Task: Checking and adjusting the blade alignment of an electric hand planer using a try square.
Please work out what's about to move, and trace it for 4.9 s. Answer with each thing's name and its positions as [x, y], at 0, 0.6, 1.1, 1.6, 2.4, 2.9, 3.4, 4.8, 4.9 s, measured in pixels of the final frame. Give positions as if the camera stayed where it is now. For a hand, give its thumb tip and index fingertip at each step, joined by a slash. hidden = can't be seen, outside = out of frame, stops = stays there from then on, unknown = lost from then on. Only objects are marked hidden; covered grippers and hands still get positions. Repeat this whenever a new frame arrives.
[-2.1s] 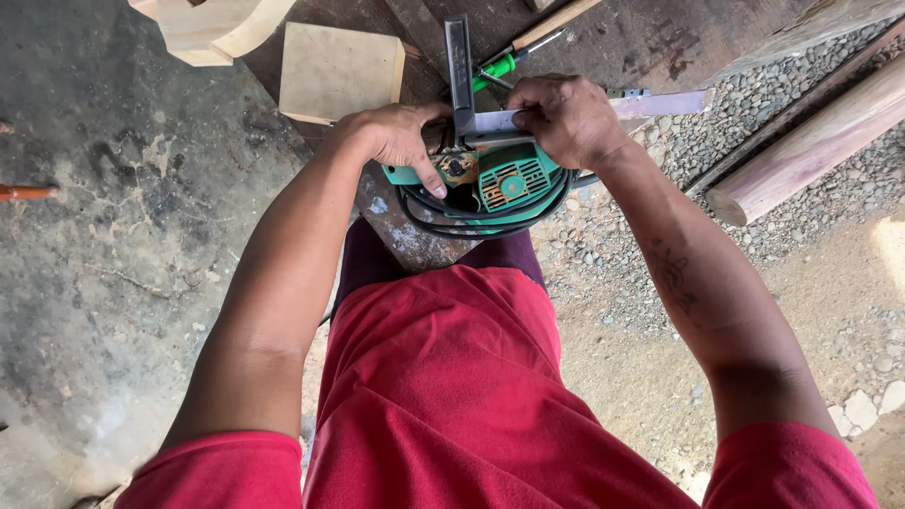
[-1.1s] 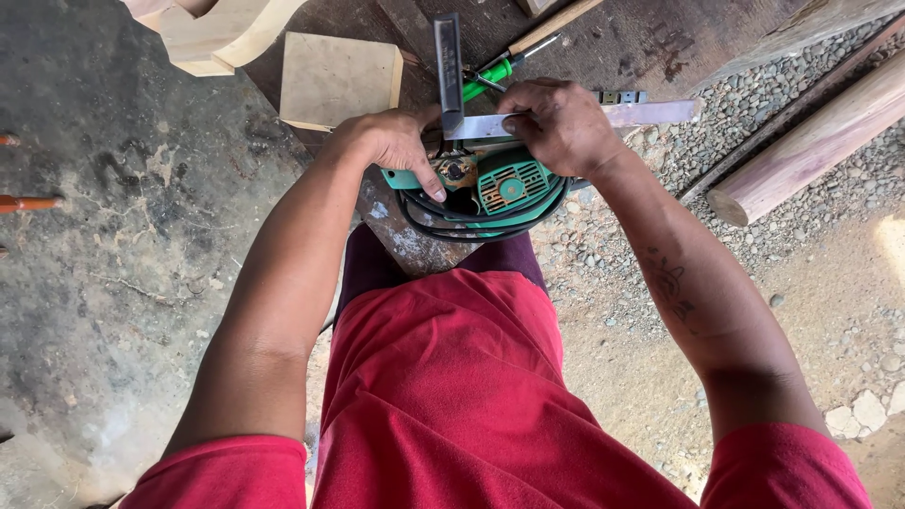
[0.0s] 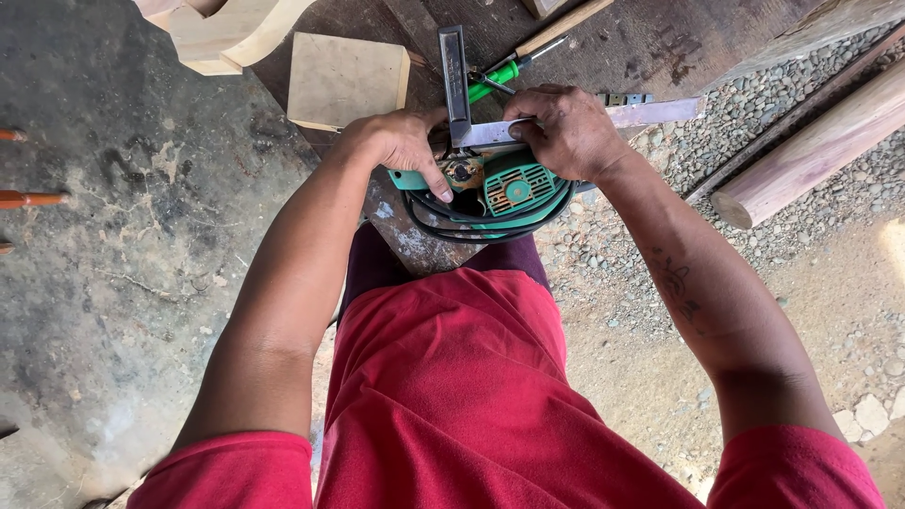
green electric hand planer: [491, 182] [490, 182] [492, 181] [499, 174] [505, 169] stops
steel try square with black handle: [505, 131] [507, 131] [506, 129] outside outside stops
small metal T-handle wrench: [493, 85] [493, 85] [493, 85] [493, 85] [474, 60] [443, 123] stops
left hand: [439, 203]/[449, 120] [440, 203]/[446, 128] [444, 203]/[454, 116] [456, 217]/[449, 134] [468, 219]/[447, 126] [469, 213]/[448, 141] stops
right hand: [522, 131]/[512, 120] [522, 130]/[510, 120] [521, 128]/[514, 118] [644, 23]/[656, 17] [489, 84]/[499, 75] [474, 128]/[481, 129] stops

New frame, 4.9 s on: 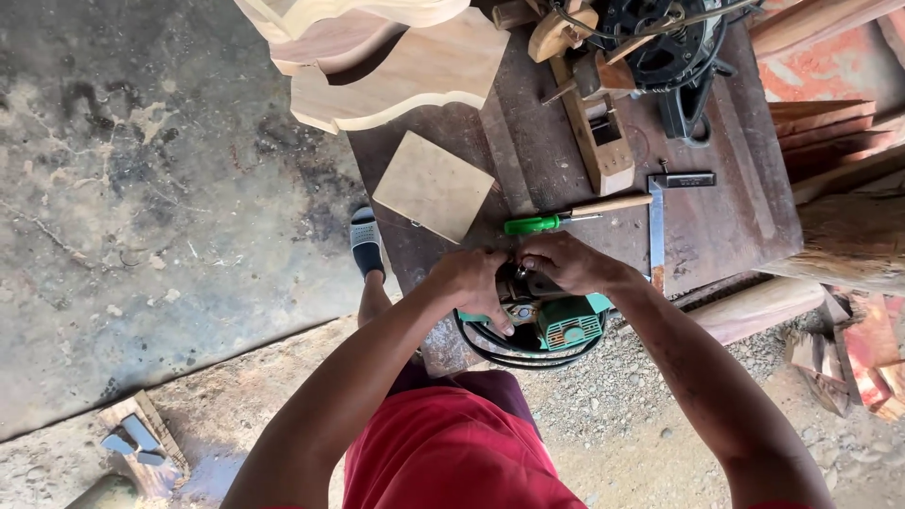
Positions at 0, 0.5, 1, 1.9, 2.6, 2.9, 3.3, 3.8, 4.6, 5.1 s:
left hand: [507, 337]/[493, 263] [503, 340]/[492, 262] [501, 335]/[501, 263] [505, 337]/[503, 258] [504, 339]/[504, 258] [506, 336]/[504, 258] [502, 336]/[505, 258] [502, 336]/[509, 253] [512, 333]/[502, 270] [514, 332]/[506, 251]
right hand: [523, 265]/[523, 263] [517, 277]/[516, 275] [520, 271]/[520, 268] [522, 281]/[517, 275] [521, 280]/[518, 277] [524, 282]/[519, 277] [516, 281]/[524, 282] [526, 272]/[521, 264] stops

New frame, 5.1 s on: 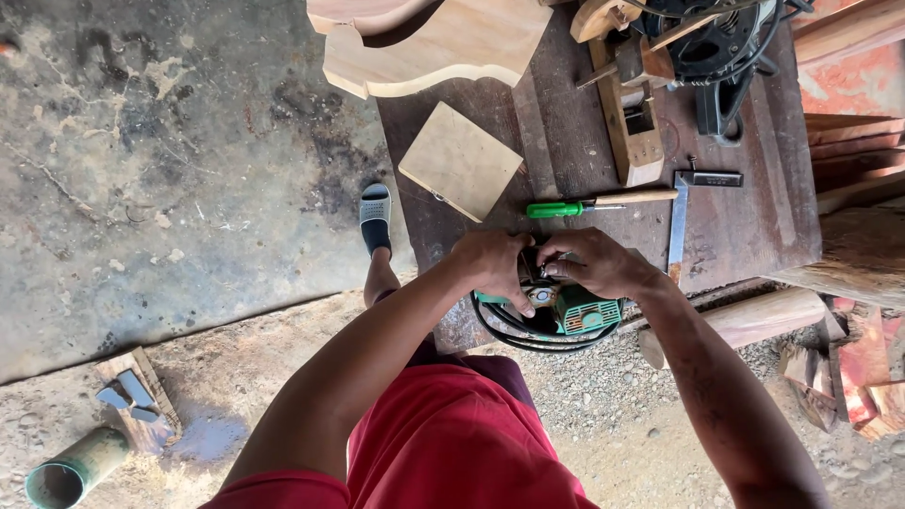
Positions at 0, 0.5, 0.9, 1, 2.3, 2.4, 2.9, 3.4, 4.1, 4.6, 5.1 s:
green electric hand planer: [561, 301] [559, 304] [540, 309] [549, 312] [570, 314] [570, 314] [567, 311] [568, 317] stops
small metal T-handle wrench: [544, 270] hidden hidden hidden hidden hidden [545, 247] [546, 260] [547, 279] [550, 282] [554, 286]
left hand: [527, 321]/[524, 241] [527, 323]/[521, 256] [533, 319]/[519, 269] [539, 327]/[522, 263] [532, 336]/[515, 259] [531, 337]/[516, 258] [531, 335]/[519, 254] [533, 336]/[516, 264] [533, 340]/[519, 273] [552, 331]/[525, 269] [537, 336]/[513, 271]
right hand: [546, 268]/[541, 260] [537, 274]/[535, 266] [541, 267]/[542, 260] [539, 260]/[543, 252] [542, 269]/[534, 259] [541, 269]/[531, 260] [546, 252]/[548, 250] [544, 271]/[533, 264] [548, 279]/[539, 272] [557, 266]/[558, 262] [553, 286]/[548, 282]

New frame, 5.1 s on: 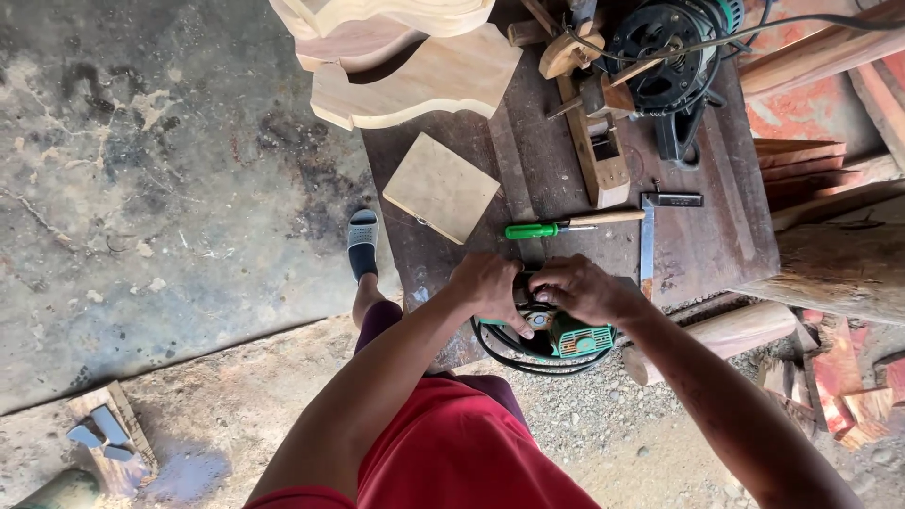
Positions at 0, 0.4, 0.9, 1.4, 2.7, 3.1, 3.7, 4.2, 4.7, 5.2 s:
green electric hand planer: [559, 325] [559, 325] [562, 324] [546, 316] [542, 324] stops
small metal T-handle wrench: [537, 294] hidden hidden hidden hidden hidden hidden hidden [524, 265] [516, 268]
left hand: [525, 344]/[498, 283] [529, 346]/[503, 287] [532, 341]/[506, 277] [543, 317]/[517, 281] [508, 339]/[492, 273] [504, 338]/[480, 278] [507, 336]/[483, 277] [504, 336]/[479, 279] [504, 332]/[489, 265] [501, 337]/[482, 272]
right hand: [537, 294]/[532, 291] [535, 298]/[538, 292] [542, 289]/[544, 288] [539, 286]/[541, 281] [523, 284]/[520, 277] [521, 282]/[520, 278] [523, 280]/[519, 272] [524, 281]/[517, 274] [522, 279]/[515, 262] [517, 276]/[522, 265]

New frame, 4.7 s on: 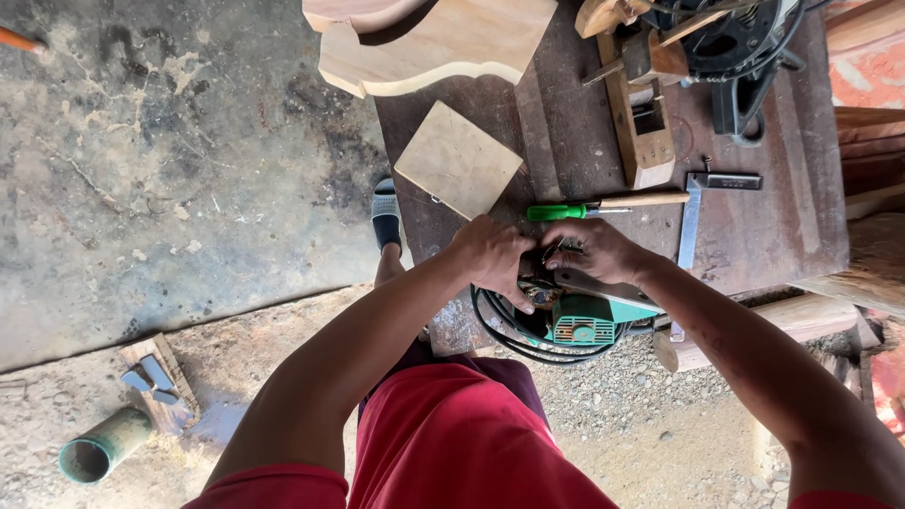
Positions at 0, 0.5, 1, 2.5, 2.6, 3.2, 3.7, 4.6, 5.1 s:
small metal T-handle wrench: [553, 252] [544, 255] hidden hidden [541, 244] [543, 244] [536, 243] [546, 255] [547, 250]
left hand: [524, 320]/[516, 249] [521, 325]/[508, 256] [524, 316]/[501, 251] [534, 306]/[500, 252] [531, 314]/[510, 244] [532, 312]/[509, 247] [525, 314]/[520, 239] [529, 317]/[509, 252] [535, 318]/[500, 262]
right hand: [549, 266]/[544, 248] [544, 262]/[551, 252] [542, 260]/[558, 262] [543, 252]/[566, 258] [541, 252]/[562, 253] [538, 257]/[557, 255] [533, 254]/[559, 252] [543, 269]/[550, 260] [542, 258]/[548, 255]

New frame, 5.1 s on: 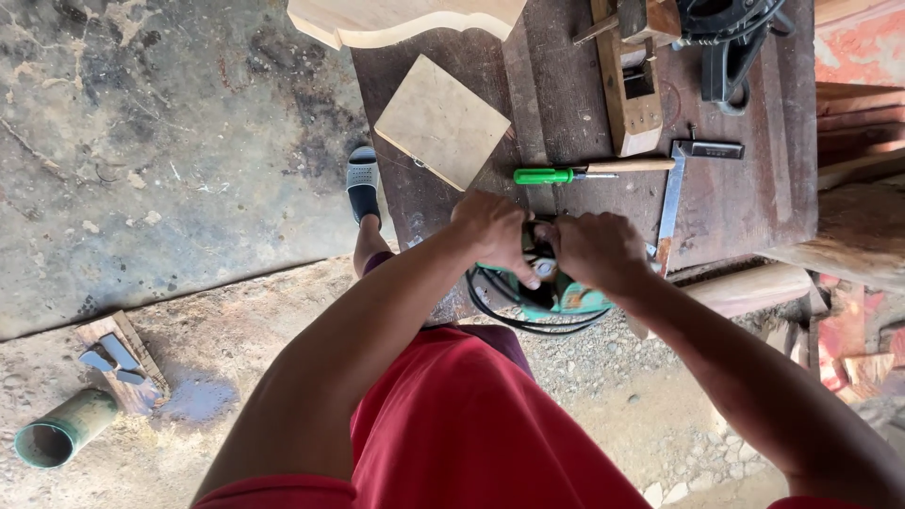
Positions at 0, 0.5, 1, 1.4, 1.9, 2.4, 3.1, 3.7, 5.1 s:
green electric hand planer: [561, 286] [559, 284] [563, 284] [564, 285] [562, 287] [559, 290] [499, 297] [489, 284] [498, 285]
small metal T-handle wrench: [542, 227] [542, 222] [539, 221] [544, 219] hidden hidden hidden hidden [512, 258]
left hand: [531, 298]/[494, 239] [521, 299]/[519, 216] [522, 301]/[511, 219] [525, 300]/[517, 212] [522, 300]/[511, 217] [520, 301]/[495, 234] [466, 275]/[528, 225] [510, 272]/[481, 194] [514, 267]/[492, 190]
right hand: [537, 235]/[543, 232] [550, 224]/[551, 222] [540, 224]/[547, 221] [543, 225]/[548, 221] [538, 224]/[551, 225] [537, 233]/[546, 229] [520, 266]/[522, 260] [529, 271]/[507, 278] [524, 260]/[517, 271]

